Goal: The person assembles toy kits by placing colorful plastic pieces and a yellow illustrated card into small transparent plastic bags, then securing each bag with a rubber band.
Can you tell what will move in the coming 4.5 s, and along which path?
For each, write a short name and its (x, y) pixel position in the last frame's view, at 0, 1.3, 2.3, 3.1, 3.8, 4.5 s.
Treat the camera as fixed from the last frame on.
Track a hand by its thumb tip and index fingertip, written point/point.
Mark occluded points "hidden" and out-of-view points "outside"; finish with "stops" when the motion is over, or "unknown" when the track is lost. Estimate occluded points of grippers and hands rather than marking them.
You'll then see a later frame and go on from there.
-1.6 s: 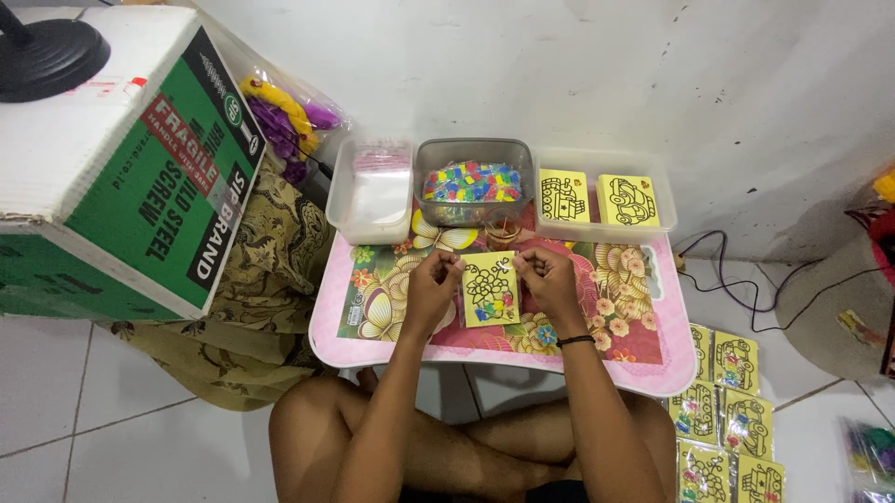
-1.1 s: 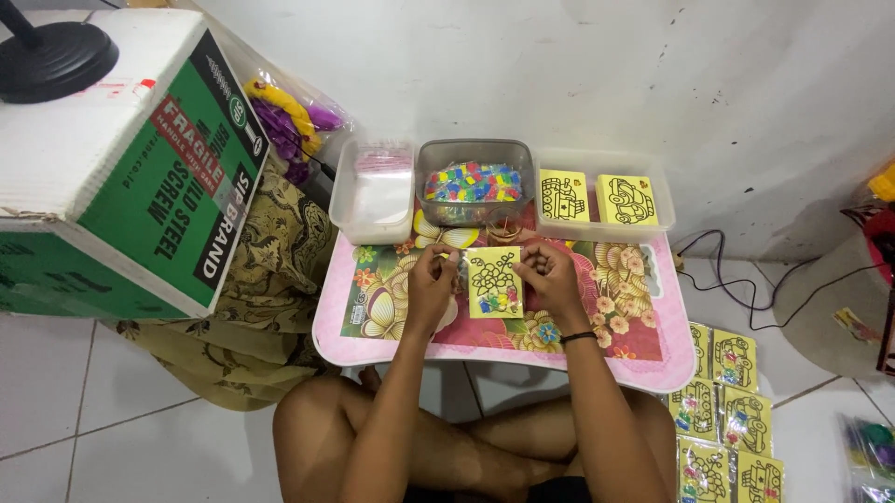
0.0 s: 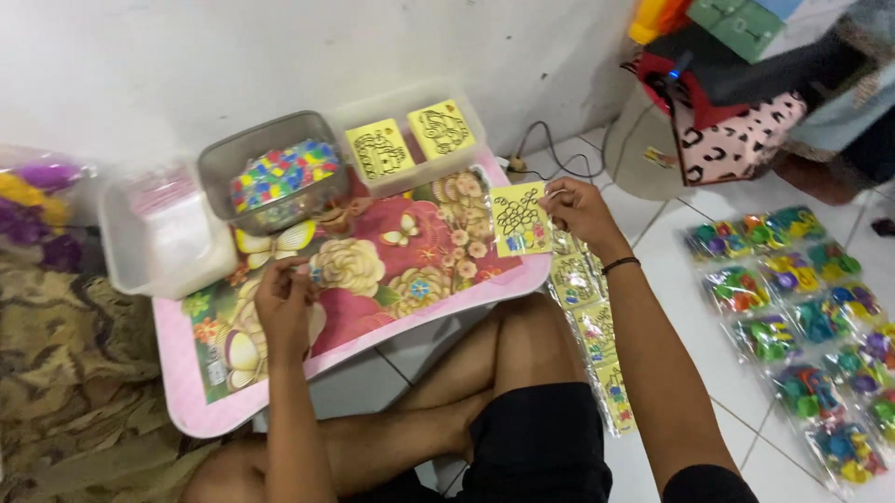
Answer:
bagged toy kit with yellow flower card: (520, 219) (618, 259) (609, 262) (617, 274) (634, 299) (634, 299)
left hand: (304, 271)/(307, 260) (300, 276)/(299, 268) (294, 274)/(292, 268) (299, 273)/(299, 266) (305, 275)/(310, 263) (310, 260)/(299, 242)
right hand: (545, 204)/(545, 195) (629, 243)/(626, 240) (595, 275)/(597, 254) (588, 226)/(594, 203) (354, 290)/(367, 283) (382, 241)/(411, 253)

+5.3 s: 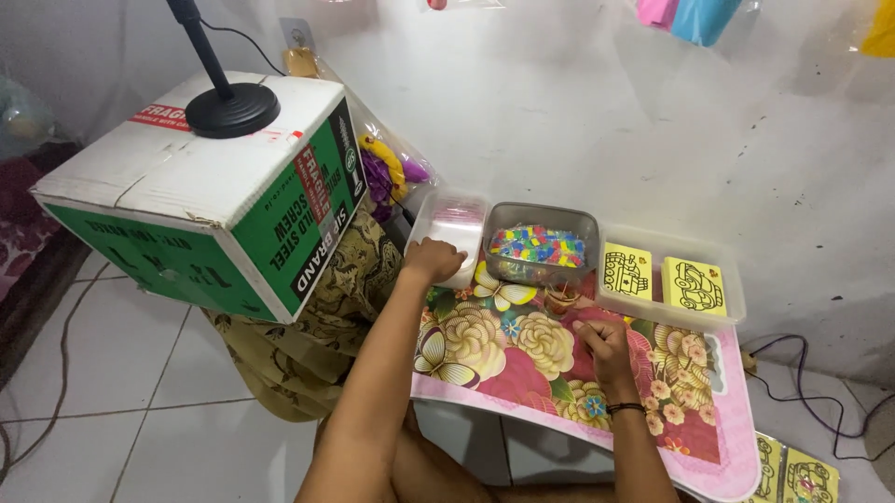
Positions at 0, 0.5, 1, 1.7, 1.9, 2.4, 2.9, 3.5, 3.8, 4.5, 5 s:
small transparent plastic bag: (450, 235) (451, 234) (452, 239) (544, 250) (577, 313) (559, 326) (549, 327) stops
left hand: (463, 253)/(453, 260) (461, 256)/(447, 259) (460, 254)/(455, 255) (522, 283)/(526, 270) (529, 332)/(528, 327) (517, 325)/(526, 318) (529, 324)/(527, 320) (524, 321)/(524, 323) stops
right hand: (575, 322)/(594, 353) (577, 323)/(592, 355) (577, 322)/(595, 353) (611, 320)/(589, 343) (634, 323)/(595, 328) (592, 331)/(589, 327) (593, 326)/(591, 324) (577, 331)/(579, 330) (578, 327)/(577, 329) (590, 320)/(587, 332) (597, 325)/(583, 340)

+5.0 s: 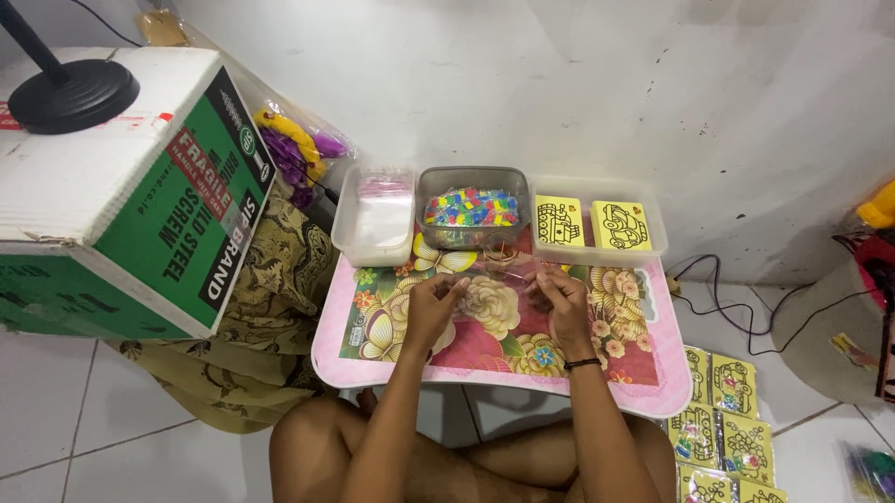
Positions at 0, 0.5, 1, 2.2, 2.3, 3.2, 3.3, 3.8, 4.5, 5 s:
left hand: (469, 283)/(468, 288) (475, 289)/(469, 304) (451, 271)/(473, 300) (470, 282)/(475, 298) (471, 283)/(475, 298) (469, 283)/(472, 301) (467, 282)/(470, 302) (473, 295)/(473, 301) stops
right hand: (540, 275)/(528, 292) (526, 286)/(508, 296) (533, 277)/(509, 291) (535, 279)/(511, 292) (535, 283)/(513, 305) (530, 284)/(519, 312) (533, 273)/(525, 309) (536, 278)/(518, 309) (548, 268)/(518, 291) (557, 267)/(525, 283)

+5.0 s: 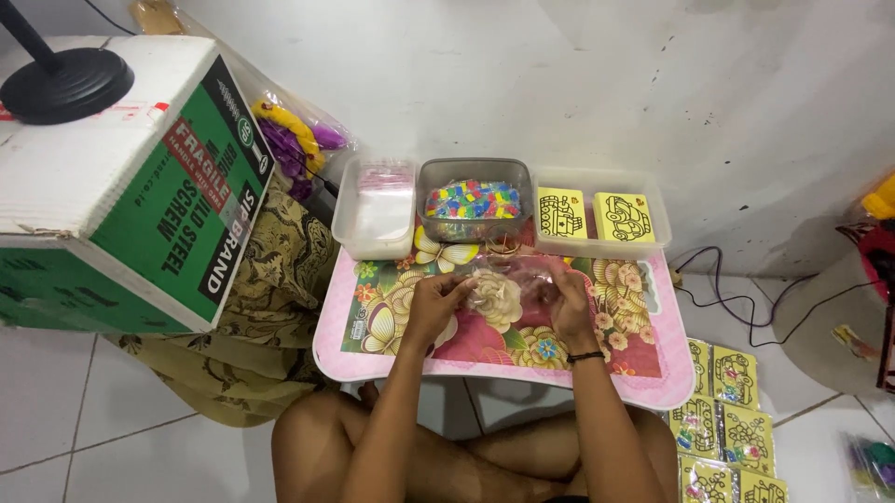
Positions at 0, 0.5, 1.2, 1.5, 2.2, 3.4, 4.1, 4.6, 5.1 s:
small transparent plastic bag: (506, 281) (511, 280) (501, 259) (503, 254) (500, 256) (500, 264) stops
yellow card with tank drawing: (561, 212) (561, 212) (561, 212) (568, 208) (582, 249) (578, 261) (568, 265) stops
left hand: (475, 284)/(476, 288) (472, 282)/(477, 287) (458, 267)/(473, 276) (460, 263)/(473, 272) (460, 267)/(473, 276) (471, 273)/(478, 281) (472, 272)/(478, 275) (469, 272)/(476, 272) (470, 272)/(474, 269)
right hand: (560, 260)/(528, 276) (591, 263)/(563, 264) (573, 232)/(592, 228) (582, 225)/(589, 227) (611, 248)/(614, 234) (608, 267)/(612, 246) (602, 264)/(599, 246) stops

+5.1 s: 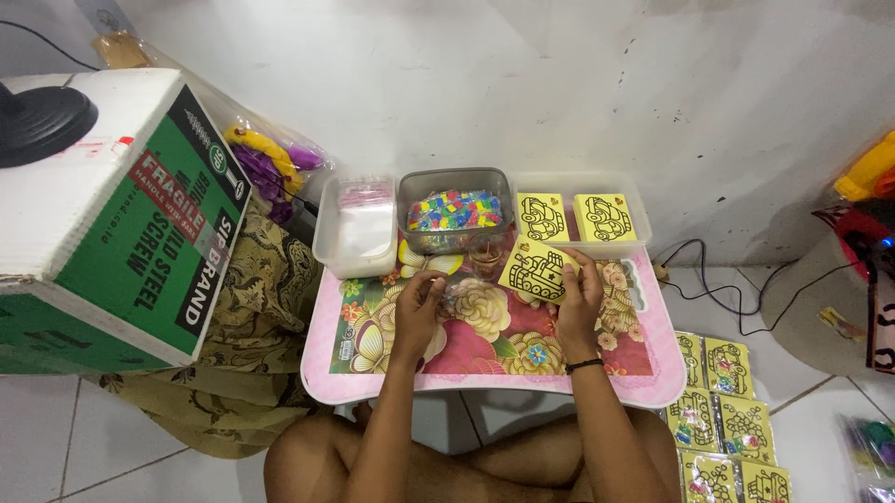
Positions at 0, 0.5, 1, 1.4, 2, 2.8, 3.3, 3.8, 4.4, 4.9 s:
small transparent plastic bag: (478, 271) (481, 273) (477, 272) (478, 276) (479, 277) (482, 282) (485, 282) (479, 281) (474, 286) (473, 292)
yellow card with tank drawing: (537, 270) (534, 272) (528, 273) (523, 275) (518, 274) (494, 279) (487, 282) (475, 281) (466, 285) (462, 291)
left hand: (443, 281)/(448, 277) (441, 281)/(447, 278) (440, 280)/(446, 278) (438, 281)/(444, 278) (437, 280)/(444, 279) (440, 282)/(446, 280) (450, 289)/(449, 282) (451, 293)/(443, 278) (457, 296)/(444, 274) (460, 300)/(449, 279)
right hand: (571, 265)/(567, 249) (559, 265)/(560, 249) (553, 266)/(554, 250) (532, 272)/(543, 252) (523, 273)/(547, 242) (517, 278)/(517, 267) (517, 279)/(526, 258) (515, 280)/(513, 266) (511, 283)/(503, 275) (514, 284)/(506, 289)

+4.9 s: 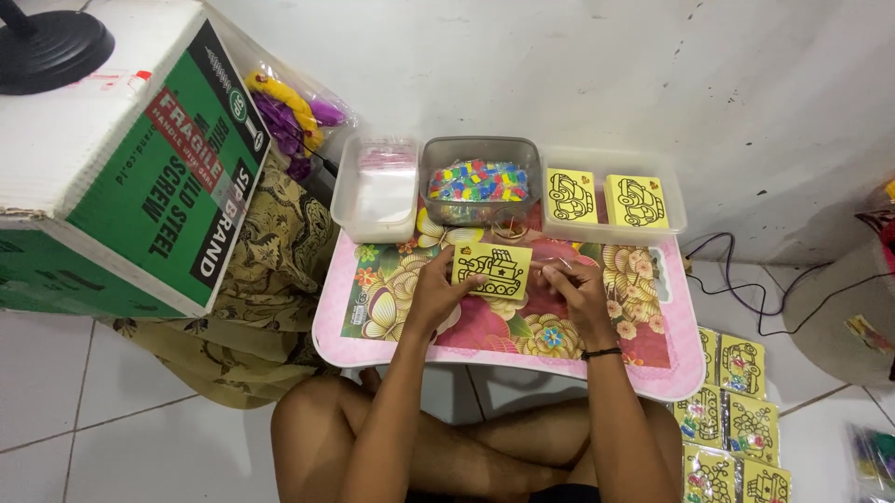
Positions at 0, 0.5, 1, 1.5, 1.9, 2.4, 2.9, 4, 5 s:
small transparent plastic bag: (502, 272) (501, 273) (487, 263) (478, 246) stops
yellow card with tank drawing: (491, 271) (488, 271) (473, 261) (465, 250) stops
left hand: (488, 280)/(477, 256) (484, 280)/(477, 262) (475, 267)/(465, 252) (463, 260)/(453, 246) stops
right hand: (546, 268)/(536, 273) (542, 274)/(535, 269) (588, 257)/(573, 254) (517, 265)/(511, 235) (510, 254)/(509, 243) (519, 247)/(531, 252) (523, 234)/(528, 234) (534, 221)/(527, 217) (565, 265)/(568, 263)

